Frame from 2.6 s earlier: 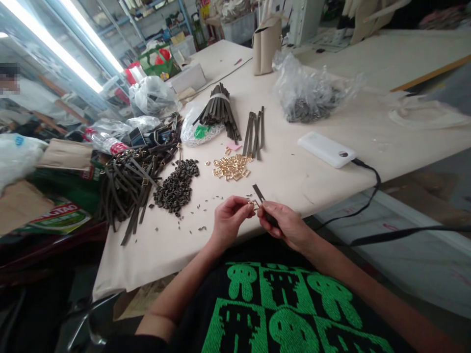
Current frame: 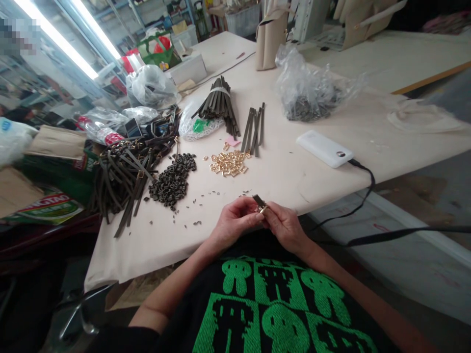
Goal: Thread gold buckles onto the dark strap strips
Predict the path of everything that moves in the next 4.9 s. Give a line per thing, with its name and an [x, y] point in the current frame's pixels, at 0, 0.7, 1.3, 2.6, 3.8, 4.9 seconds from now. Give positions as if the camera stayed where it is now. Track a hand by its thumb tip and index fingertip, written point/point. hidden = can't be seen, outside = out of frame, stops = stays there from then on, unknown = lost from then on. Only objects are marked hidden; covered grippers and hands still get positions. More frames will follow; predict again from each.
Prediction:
dark strap strip: [263, 206] [260, 218] [259, 222] [254, 221] [259, 224] [222, 176]
gold buckle: [262, 210] [262, 220] [261, 225] [249, 219] [255, 218] [227, 192]
left hand: [267, 215]/[261, 208] [262, 218]/[256, 224] [259, 227]/[256, 228] [250, 215]/[246, 220] [257, 220]/[257, 208] [229, 197]/[228, 199]
right hand: [262, 208]/[264, 223] [261, 220]/[265, 239] [262, 224]/[269, 243] [260, 226]/[263, 239] [255, 219]/[265, 232] [236, 189]/[224, 185]

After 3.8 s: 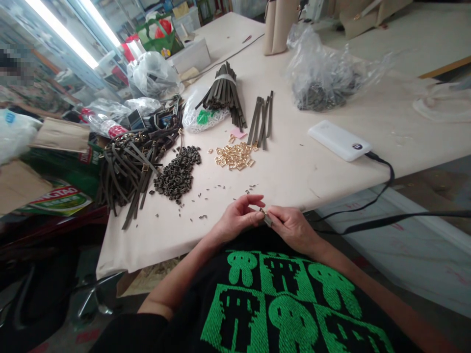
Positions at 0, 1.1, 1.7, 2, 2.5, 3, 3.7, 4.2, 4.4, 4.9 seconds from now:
dark strap strip: [268, 220] [228, 170] [230, 171] [233, 173] [236, 173] [236, 173] [233, 174] [233, 170] [234, 170] [238, 168]
gold buckle: [263, 214] [233, 187] [239, 190] [242, 191] [239, 186] [240, 188] [240, 187] [240, 187] [241, 186] [247, 188]
left hand: [266, 215]/[265, 203] [236, 191]/[235, 194] [242, 192]/[241, 193] [244, 194]/[244, 195] [243, 192]/[242, 194] [243, 192]/[241, 193] [243, 192]/[242, 196] [243, 192]/[244, 198] [244, 191]/[246, 194] [208, 167]/[211, 167]
right hand: [263, 214]/[273, 228] [243, 183]/[231, 179] [237, 189]/[243, 196] [237, 189]/[248, 196] [242, 190]/[239, 187] [238, 191]/[242, 194] [236, 190]/[248, 193] [236, 190]/[231, 193] [236, 190]/[230, 192] [244, 190]/[242, 193]

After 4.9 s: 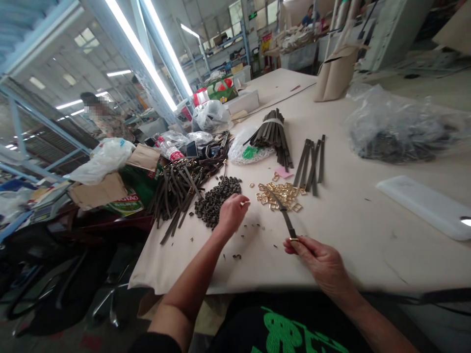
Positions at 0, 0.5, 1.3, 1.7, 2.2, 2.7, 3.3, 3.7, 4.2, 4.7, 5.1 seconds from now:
dark strap strip: [284, 213] [280, 212] [277, 224] [272, 224] [275, 222] [272, 217] [269, 221] [269, 223] [274, 221] [274, 222] [268, 222]
gold buckle: [294, 239] [290, 241] [287, 256] [285, 259] [286, 256] [287, 253] [287, 250] [288, 249] [290, 247] stops
small dark keeper loop: hidden [238, 193] [277, 245] [278, 247] hidden hidden [284, 242] hidden hidden hidden hidden
left hand: [249, 203]/[252, 203] [240, 199]/[244, 197] [277, 243]/[274, 240] [277, 246]/[276, 243] [285, 258]/[283, 255] [287, 246]/[290, 250] [284, 243]/[280, 237] [258, 211]/[252, 203] [256, 208]/[261, 204] [282, 236]/[281, 226] [246, 227]/[249, 223]
right hand: [290, 241]/[286, 242] [290, 244]/[286, 244] [288, 259]/[283, 265] [286, 261]/[285, 270] [286, 262]/[284, 268] [288, 251]/[279, 249] [290, 247]/[285, 252] [292, 246]/[294, 258] [291, 243]/[294, 255] [292, 246]/[290, 256] [287, 246]/[287, 254]

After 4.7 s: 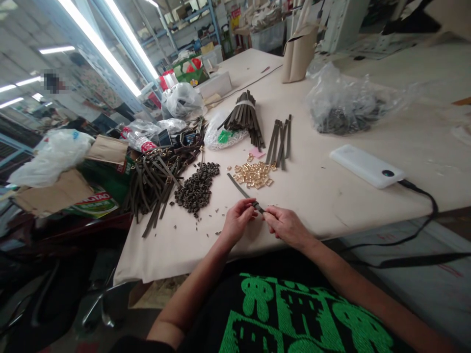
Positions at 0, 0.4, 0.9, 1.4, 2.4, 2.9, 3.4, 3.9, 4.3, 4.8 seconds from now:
dark strap strip: [248, 197] [244, 198] [245, 198] [240, 199] [238, 199] [213, 195] hidden hidden hidden hidden
gold buckle: [263, 215] [265, 216] [266, 218] [262, 214] [244, 204] [235, 200] hidden hidden hidden hidden
left hand: [255, 207]/[255, 200] [225, 206]/[227, 202] [207, 201]/[209, 197] [219, 197]/[221, 196] [264, 216]/[263, 215] [231, 199]/[228, 197] [152, 143]/[154, 146] [238, 182]/[239, 182] [239, 183]/[241, 183] [245, 186]/[247, 186]

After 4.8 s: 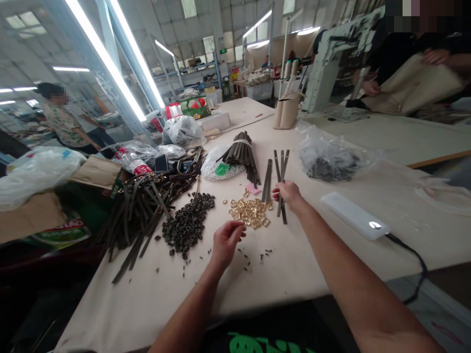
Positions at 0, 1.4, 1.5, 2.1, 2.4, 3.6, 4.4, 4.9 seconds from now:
bunch of three dark straps: [281, 186] [318, 242] [304, 257] [300, 291] [297, 295] [288, 258] [279, 270] [278, 283]
small dark keeper loop: hidden hidden hidden hidden hidden [215, 209] [258, 264] [266, 283]
left hand: [243, 227]/[244, 226] [252, 258]/[253, 252] [250, 258]/[251, 251] [262, 275]/[260, 263] [264, 273]/[261, 257] [216, 212]/[218, 210] [261, 264]/[256, 261] [266, 279]/[267, 278]
right hand: [277, 186]/[273, 186] [304, 224]/[298, 227] [285, 243]/[287, 253] [288, 285]/[284, 296] [284, 289]/[284, 305] [282, 260]/[278, 268] [271, 271]/[269, 281] [270, 282]/[267, 294]

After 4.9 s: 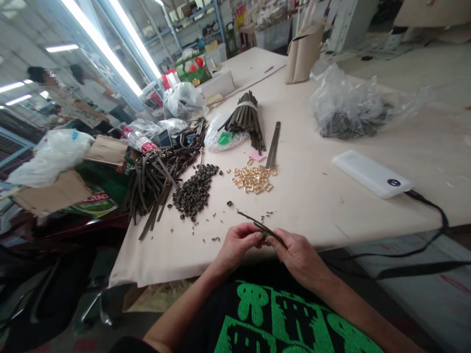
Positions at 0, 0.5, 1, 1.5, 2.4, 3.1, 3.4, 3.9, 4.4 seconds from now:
bunch of three dark straps: [272, 236] [272, 232] [298, 215] [301, 216] [298, 224] [293, 227] [292, 230] [283, 236] [294, 228]
gold buckle: hidden hidden hidden hidden [263, 210] [254, 220] [252, 221] [256, 222] [264, 227]
left hand: [263, 234]/[265, 234] [260, 228]/[259, 228] [262, 193]/[261, 191] [267, 182]/[268, 186] [265, 216]/[259, 206] [254, 217]/[251, 210] [251, 222]/[248, 217] [256, 222]/[254, 220] [286, 246]/[292, 243]
right hand: [267, 236]/[265, 246] [266, 234]/[264, 245] [292, 214]/[285, 225] [295, 214]/[285, 225] [291, 223]/[284, 234] [285, 226]/[279, 237] [285, 228]/[279, 240] [279, 240]/[278, 248] [283, 229]/[280, 242]

